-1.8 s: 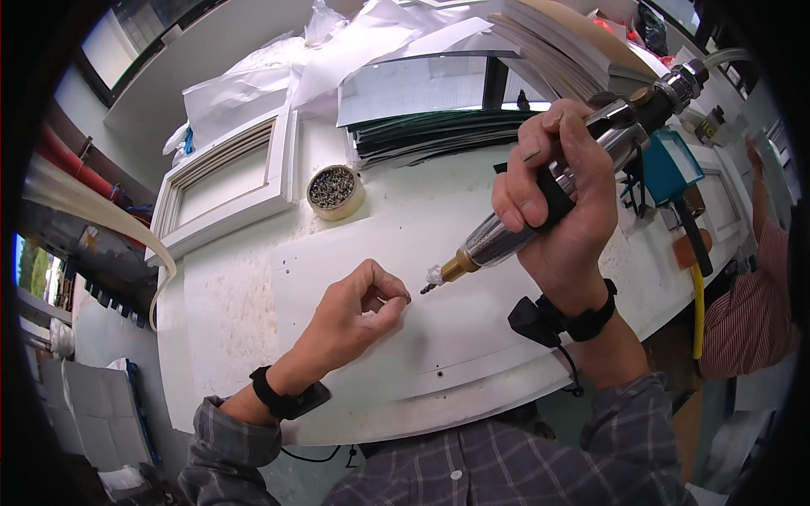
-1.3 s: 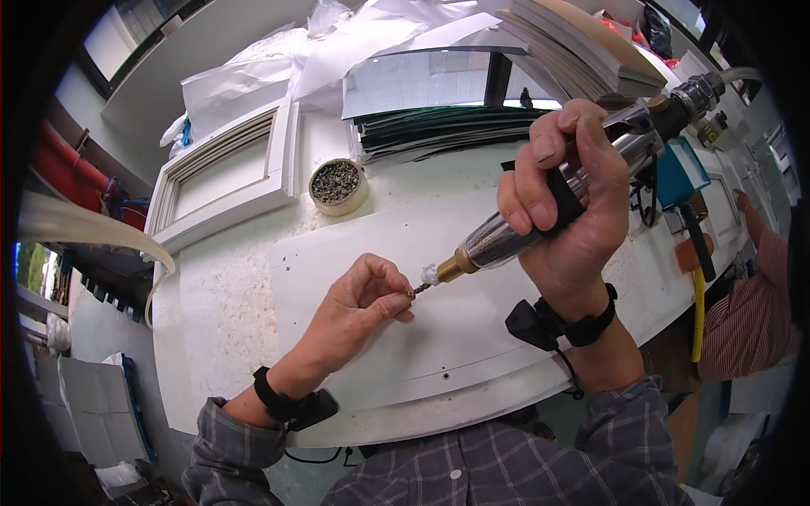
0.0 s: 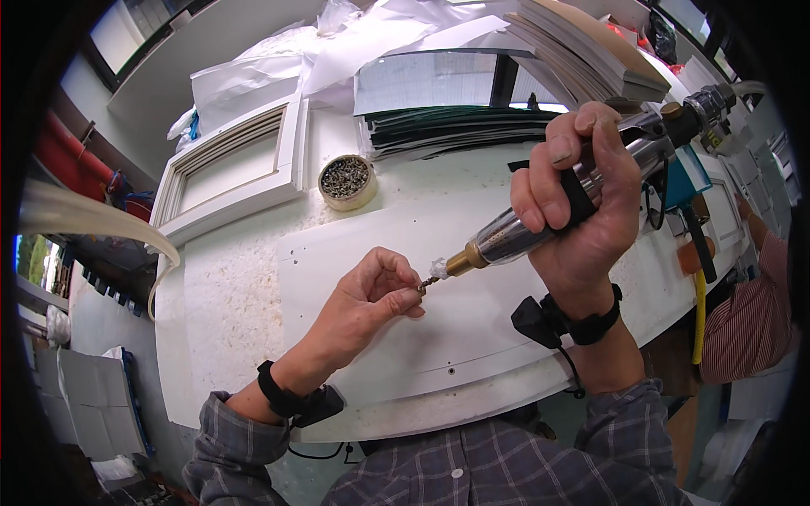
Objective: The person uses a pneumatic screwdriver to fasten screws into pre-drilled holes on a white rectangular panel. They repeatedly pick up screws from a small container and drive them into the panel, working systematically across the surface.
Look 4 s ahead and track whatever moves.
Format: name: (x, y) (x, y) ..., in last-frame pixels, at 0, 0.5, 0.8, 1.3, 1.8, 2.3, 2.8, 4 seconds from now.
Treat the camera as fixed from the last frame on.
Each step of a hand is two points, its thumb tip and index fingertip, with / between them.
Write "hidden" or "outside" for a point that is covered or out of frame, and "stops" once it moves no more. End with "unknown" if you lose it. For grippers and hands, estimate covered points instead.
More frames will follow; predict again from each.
silver pneumatic screwdriver: (590, 182) (584, 173) (484, 96) (450, 91) (429, 92) (406, 102) (526, 105) (589, 208)
small metal screw: (421, 290) (423, 286) (419, 233) (416, 221) stops
left hand: (416, 292)/(409, 279) (415, 288)/(410, 277) (407, 242)/(404, 229) (397, 227)/(404, 212) (389, 232)/(401, 210) (386, 238)/(397, 210) (351, 185)/(352, 176) (368, 266)/(363, 262)
right hand: (618, 128)/(582, 125) (606, 115)/(567, 113) (428, 59)/(427, 81) (390, 87)/(393, 102) (370, 97)/(376, 116) (349, 123)/(367, 138) (491, 64)/(478, 88) (582, 154)/(550, 166)

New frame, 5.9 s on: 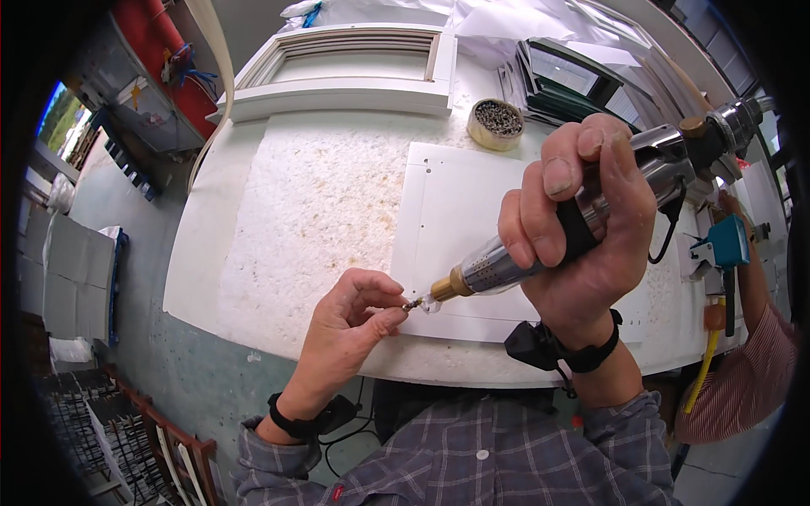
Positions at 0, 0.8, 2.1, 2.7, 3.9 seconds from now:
silver pneumatic screwdriver: (597, 202) (546, 169) (694, 165) (683, 167) (613, 135)
small metal screw: (408, 306) (415, 291) (426, 309) stops
small metal screw: hidden hidden hidden (501, 211) (430, 246)
left hand: (401, 312)/(394, 288) (401, 304)/(401, 277) (496, 223)/(508, 215) (493, 216)/(492, 205) (425, 246)/(422, 235)
right hand: (626, 150)/(583, 147) (453, 138)/(457, 170) (694, 117)/(669, 127) (693, 124)/(666, 133) (628, 80)/(584, 80)

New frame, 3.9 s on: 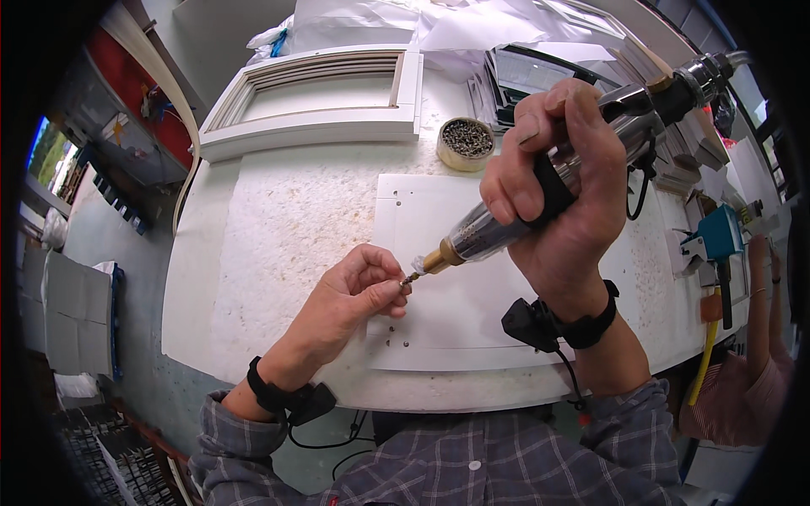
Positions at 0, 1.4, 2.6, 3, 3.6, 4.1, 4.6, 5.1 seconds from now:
silver pneumatic screwdriver: (576, 164) (415, 128) (692, 181) (665, 165) (640, 131) (607, 93) (454, 49) (441, 53)
small metal screw: (404, 282) (396, 262) hidden hidden hidden hidden (396, 263) (396, 263)
small metal screw: hidden hidden (464, 239) (449, 255) (452, 256) (427, 235) (406, 200) (412, 190)
left hand: (398, 284)/(396, 272) (372, 271)/(378, 243) (484, 238)/(476, 236) (468, 245)/(464, 237) (465, 246)/(459, 233) (435, 228)/(434, 228) (395, 195)/(404, 192) (389, 195)/(400, 184)
right hand: (591, 97)/(540, 104) (330, 152)/(358, 161) (706, 142)/(680, 136) (688, 121)/(660, 117) unknown

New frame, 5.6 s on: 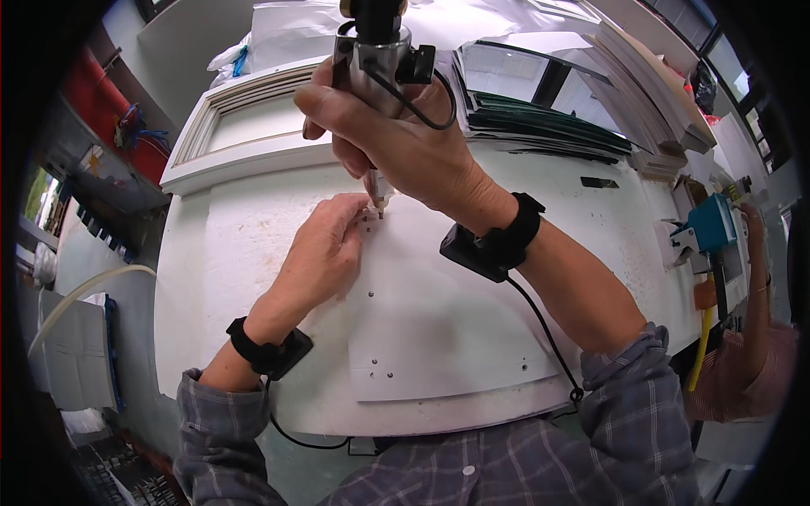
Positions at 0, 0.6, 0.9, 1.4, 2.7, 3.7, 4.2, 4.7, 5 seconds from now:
silver pneumatic screwdriver: (376, 78) (714, 227) (725, 266) (713, 303) (698, 304) (611, 295) (726, 279) (739, 296) (740, 292)
small metal screw: hidden (465, 265) (458, 258) (481, 349) (496, 346) (528, 360) stops
small metal screw: (485, 264) (485, 264) (485, 264) (485, 264) (485, 264) hidden hidden (482, 264) (506, 260)
left hand: (356, 227)/(372, 205) (460, 269)/(467, 259) (454, 263)/(456, 256) (503, 361)/(493, 352) (502, 364)/(510, 348) (490, 385)/(505, 348) (471, 277)/(492, 257) (458, 266)/(458, 261) (476, 264)/(480, 255)
right hand: (306, 98)/(335, 130) (725, 193)/(696, 196) (747, 239)/(723, 239) (735, 268)/(723, 269) (668, 308)/(644, 300) (550, 340)/(562, 329) (739, 250)/(716, 247) (751, 270)/(736, 264) (749, 268)/(733, 265)

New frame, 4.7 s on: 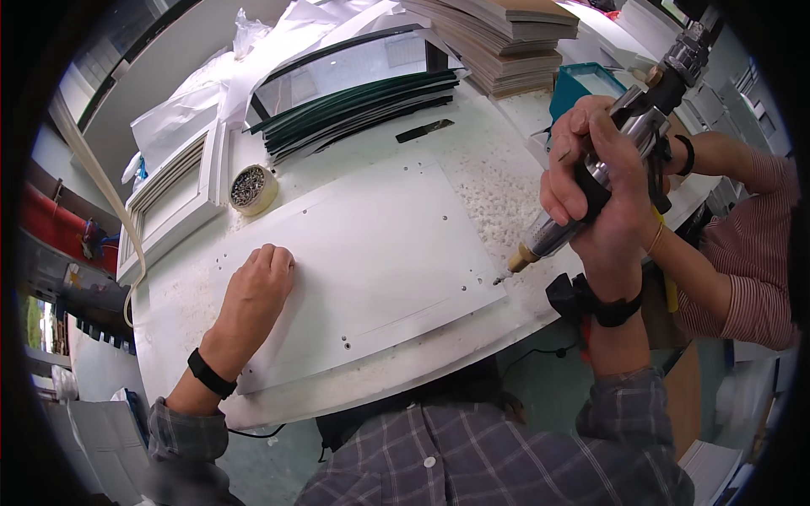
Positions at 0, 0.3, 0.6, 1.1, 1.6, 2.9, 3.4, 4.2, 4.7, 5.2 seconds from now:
silver pneumatic screwdriver: (610, 167) (605, 160) (593, 150) (596, 143) (580, 140) (553, 136) (491, 150) (544, 97) (535, 98) (524, 116)
small metal screw: (294, 263) (299, 255) (348, 276) (443, 279) (442, 276) (470, 266) (467, 274) (463, 289) stops
left hand: (286, 271)/(283, 267) (289, 265)/(291, 257) (341, 275)/(336, 278) (430, 280)/(429, 271) (432, 281)/(431, 268) (451, 284)/(459, 262) (448, 284)/(452, 258) (258, 185)/(254, 184) (249, 193)/(252, 187) (247, 186)/(247, 180)
right hand: (605, 113)/(577, 123) (598, 113)/(569, 126) (583, 100)/(551, 109) (600, 97)/(564, 104) (589, 92)/(554, 101) (483, 138)/(491, 157) (431, 189)/(446, 180) (522, 61)/(510, 71) (516, 61)/(503, 72) (519, 57)/(500, 67)

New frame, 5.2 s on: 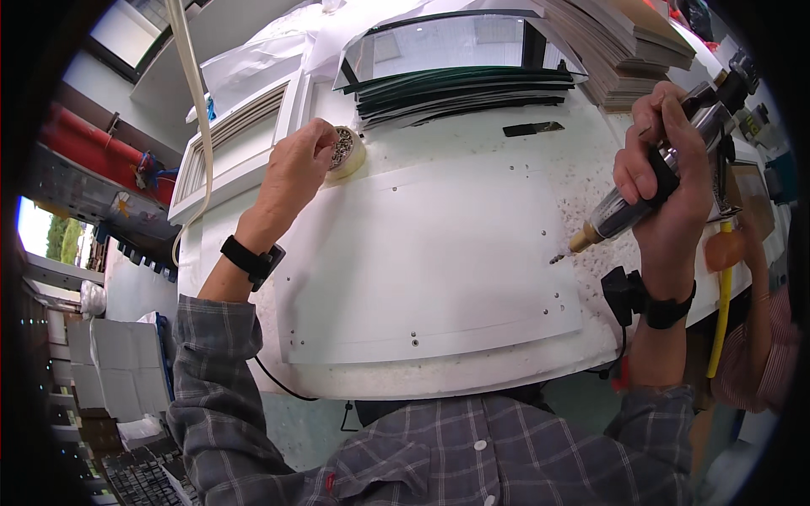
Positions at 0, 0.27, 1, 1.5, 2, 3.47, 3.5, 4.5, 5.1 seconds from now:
silver pneumatic screwdriver: (666, 167) (680, 154) (682, 165) (664, 155) (678, 164) (591, 55) (589, 56) (562, 60) (217, 249)
small metal screw: hidden hidden hidden hidden (489, 244) (527, 173) (527, 173) (541, 176) hidden
left hand: (329, 148)/(330, 141) (430, 210)/(434, 204) (336, 151)/(339, 141) (326, 147)/(321, 147) (480, 237)/(483, 245) (516, 179)/(519, 173) (516, 179)/(519, 173) (493, 172)/(495, 157) (363, 375)/(363, 361)
right hand: (677, 105)/(652, 104) (696, 106)/(668, 99) (705, 127)/(687, 122) (682, 113)/(665, 117) (707, 115)/(688, 119) (540, 41)/(537, 45) (536, 45)/(527, 42) (515, 50)/(516, 72) (226, 272)/(210, 243)

